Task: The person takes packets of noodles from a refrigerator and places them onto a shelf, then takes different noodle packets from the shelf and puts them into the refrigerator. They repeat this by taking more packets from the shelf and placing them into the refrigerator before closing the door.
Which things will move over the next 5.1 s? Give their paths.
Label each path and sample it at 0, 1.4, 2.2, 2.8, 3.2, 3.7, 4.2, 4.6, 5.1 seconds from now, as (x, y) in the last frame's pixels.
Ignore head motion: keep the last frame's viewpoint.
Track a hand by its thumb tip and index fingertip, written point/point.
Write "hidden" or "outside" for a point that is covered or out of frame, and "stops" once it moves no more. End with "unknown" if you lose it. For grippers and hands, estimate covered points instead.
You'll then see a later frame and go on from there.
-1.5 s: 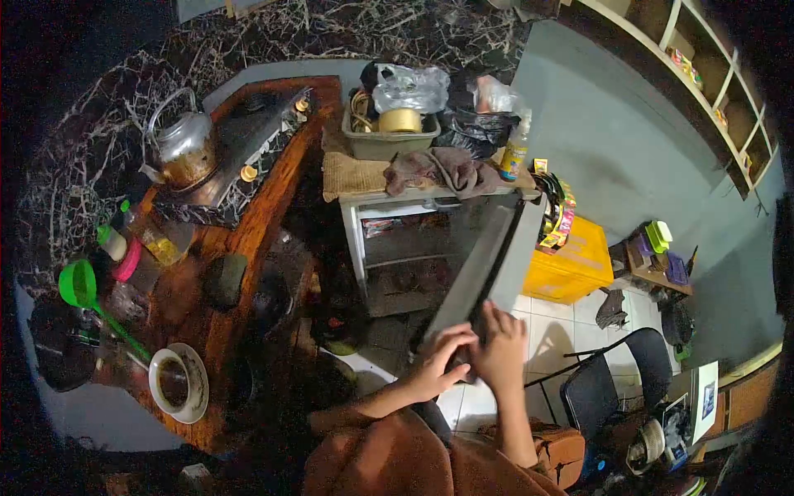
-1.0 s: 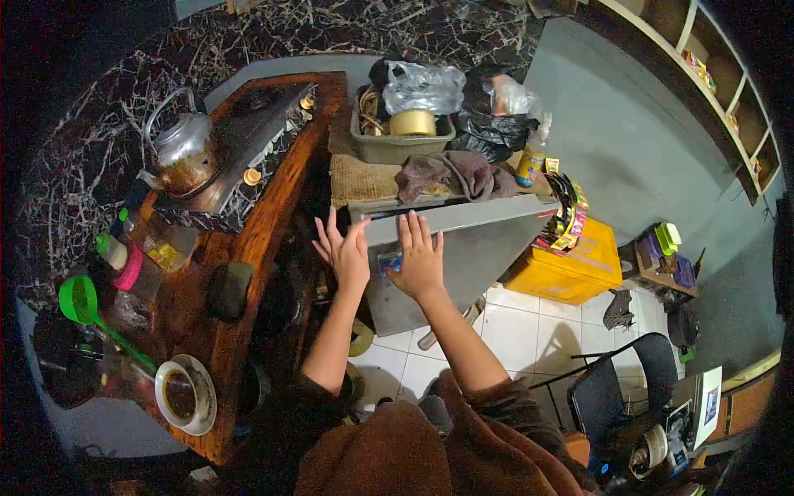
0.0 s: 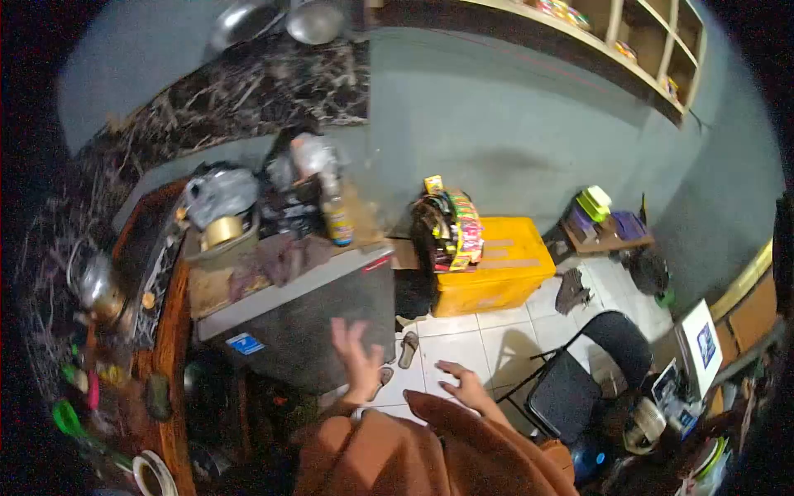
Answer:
yellow noodle packet: hidden (556, 10) (533, 100) (507, 177) (496, 204) (505, 294) (443, 465) (366, 490) (244, 471)
green noodle packet: hidden (581, 21) (575, 100) (565, 157) (521, 203) (496, 256) (404, 378) (302, 379) (213, 350)
left hand: (377, 346)/(362, 325) (560, 12)/outside (553, 11)/outside (526, 175)/(515, 171) (515, 202)/(503, 204) (525, 287)/(516, 301) (477, 461)/(444, 474) outside (241, 489)/(237, 472)
right hand: (440, 383)/(438, 363) (591, 25)/(594, 16) (581, 16)/(588, 10) (568, 158)/(571, 154) (535, 202)/(521, 198) (519, 248)/(495, 248) (436, 366)/(416, 366) (316, 366)/(308, 367) (195, 335)/(200, 322)

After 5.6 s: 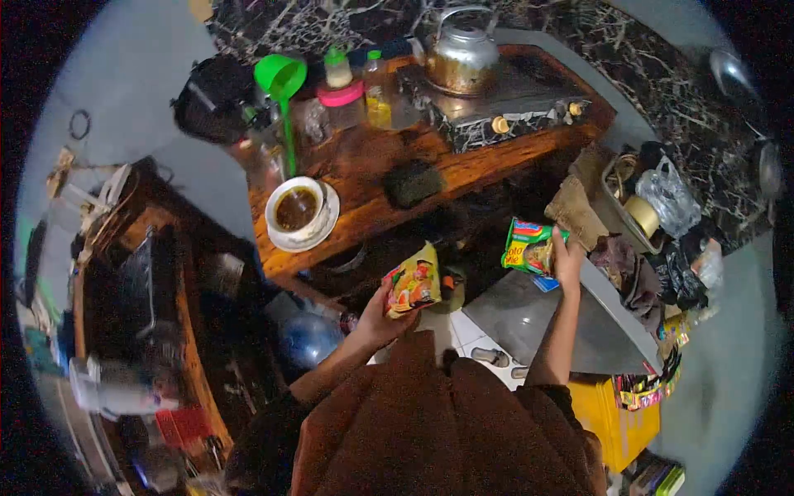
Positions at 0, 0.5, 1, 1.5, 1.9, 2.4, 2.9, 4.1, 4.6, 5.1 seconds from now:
grey refrigerator door: (564, 316) (562, 369) (561, 423) (570, 424) (573, 442) (573, 442) (573, 442) (573, 442) (573, 442) (597, 427)
yellow noodle packet: (413, 281) (449, 282) (500, 334) (526, 349) (536, 358) (527, 317) (569, 298) hidden hidden hidden
green noodle packet: (533, 248) (524, 372) (546, 455) (580, 495) (546, 387) (530, 323) (572, 301) hidden hidden hidden
left hand: (385, 281)/(404, 280) (433, 270)/(445, 279) (490, 315)/(498, 326) (516, 333)/(522, 343) (534, 349)/(537, 355) (526, 326)/(531, 319) (572, 304)/(572, 301) (540, 319)/(540, 307) (534, 365)/(540, 348) (578, 451)/(596, 440)
right hand: (555, 231)/(558, 237) (562, 359)/(546, 347) (580, 460)/(566, 456) (605, 493)/(593, 488) (571, 385)/(558, 389) (546, 322)/(547, 322) (578, 311)/(575, 303) (551, 312)/(559, 313) (543, 360)/(557, 363) (610, 494)/outside

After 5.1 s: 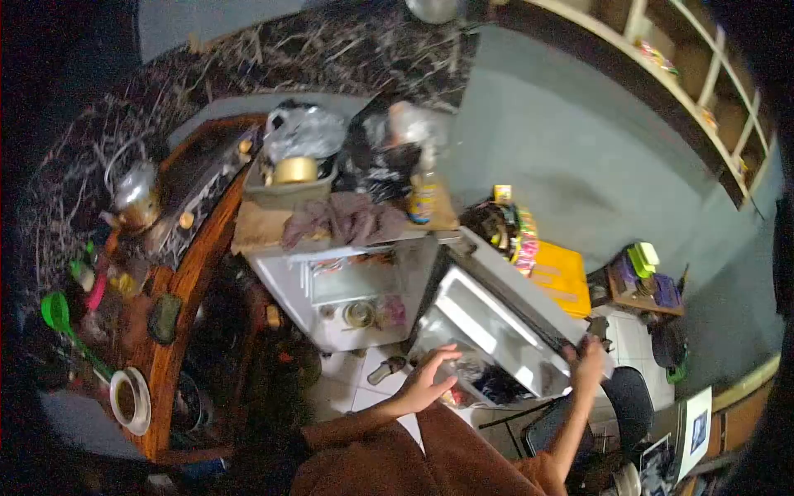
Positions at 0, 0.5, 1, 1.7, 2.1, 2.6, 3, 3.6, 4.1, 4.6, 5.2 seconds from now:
grey refrigerator door: (509, 322) (471, 343) (409, 314) (364, 293) (355, 290) (366, 296) stops
left hand: (456, 381)/(460, 357) (471, 426)/(480, 400) (369, 432)/(361, 391) (292, 280)/(274, 248) (294, 274)/(276, 246) (530, 335)/(534, 299) (609, 314)/(620, 284) (654, 154)/(661, 134) (675, 69)/(679, 57) (660, 55)/(652, 34) (667, 64)/(667, 54)
right hand: (573, 353)/(592, 342) (518, 417)/(519, 417) (382, 382)/(376, 364) (314, 292)/(305, 258) (395, 333)/(399, 298) (556, 339)/(577, 319) (616, 328)/(631, 314) (666, 166)/(673, 154) (689, 79)/(695, 70) (673, 65)/(677, 49) (682, 78)/(684, 69)

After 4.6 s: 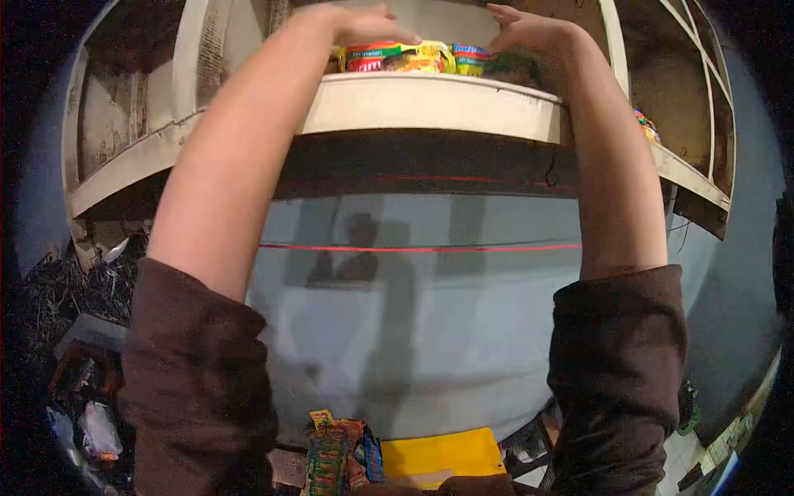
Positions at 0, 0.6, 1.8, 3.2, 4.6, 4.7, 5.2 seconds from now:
yellow noodle packet: (397, 57) (415, 56) outside hidden hidden hidden hidden
green noodle packet: (486, 60) (501, 57) outside hidden hidden hidden hidden
left hand: (417, 41)/(391, 15) (422, 43)/(402, 12) outside unknown
right hand: (489, 47)/(486, 8) (524, 59)/(515, 31) (384, 493)/(385, 473) unknown

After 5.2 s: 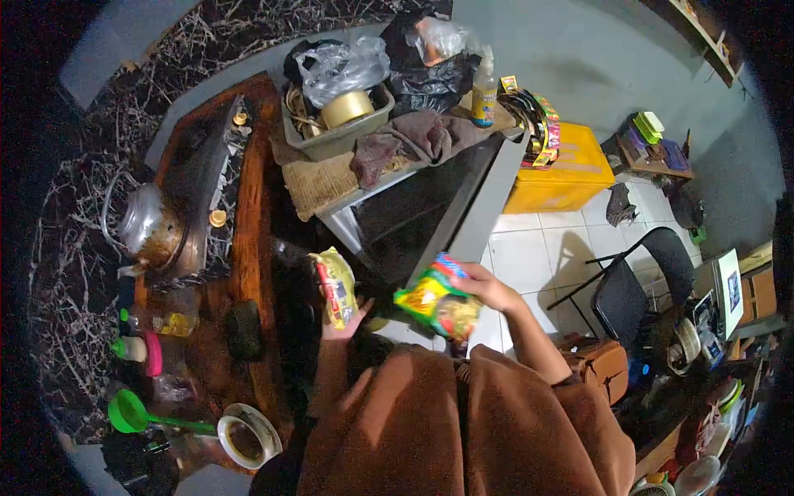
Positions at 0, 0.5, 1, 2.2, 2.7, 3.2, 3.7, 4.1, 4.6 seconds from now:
grey refrigerator door: (471, 229) (528, 245) (541, 240) (541, 240) (541, 240) (541, 240) (541, 240) (541, 240) (546, 235)
yellow noodle packet: (335, 288) (433, 264) (418, 262) (417, 239) hidden hidden hidden hidden hidden
green noodle packet: (440, 299) (585, 272) (604, 248) (424, 239) (404, 189) hidden hidden hidden hidden
left hand: (337, 292)/(348, 275) (425, 281)/(415, 255) (405, 274)/(403, 257) (420, 256)/(418, 241) (402, 182)/(400, 179) (364, 176)/(355, 175) (372, 196)/(364, 190) (446, 239)/(439, 230) (559, 302)/(570, 293)
right hand: (448, 280)/(435, 280) (603, 254)/(586, 257) (616, 251)/(603, 240) (433, 231)/(437, 230) (418, 176)/(412, 176) (390, 157)/(384, 156) (399, 191)/(398, 184) (443, 237)/(444, 223) (614, 269)/(619, 249)

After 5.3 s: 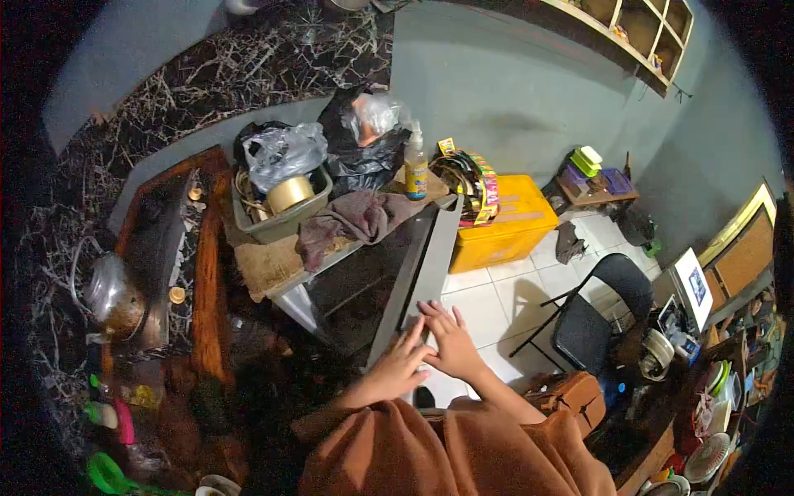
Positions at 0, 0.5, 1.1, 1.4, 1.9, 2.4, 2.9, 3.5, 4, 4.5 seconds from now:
grey refrigerator door: (416, 291) (376, 278) (381, 281) (381, 281) (381, 281) hidden hidden hidden hidden hidden
left hand: (429, 372)/(430, 353) (359, 323)/(350, 302) (395, 303)/(387, 286) (523, 291)/(523, 269) (575, 243)/(574, 224) (557, 112)/(557, 99) (579, 0)/outside outside outside unknown
right hand: (421, 352)/(424, 313) (358, 309)/(343, 269) (448, 334)/(447, 296) (540, 293)/(550, 262) (595, 255)/(605, 234) (585, 134)/(585, 116) (583, 10)/(582, 3) outside outside unknown

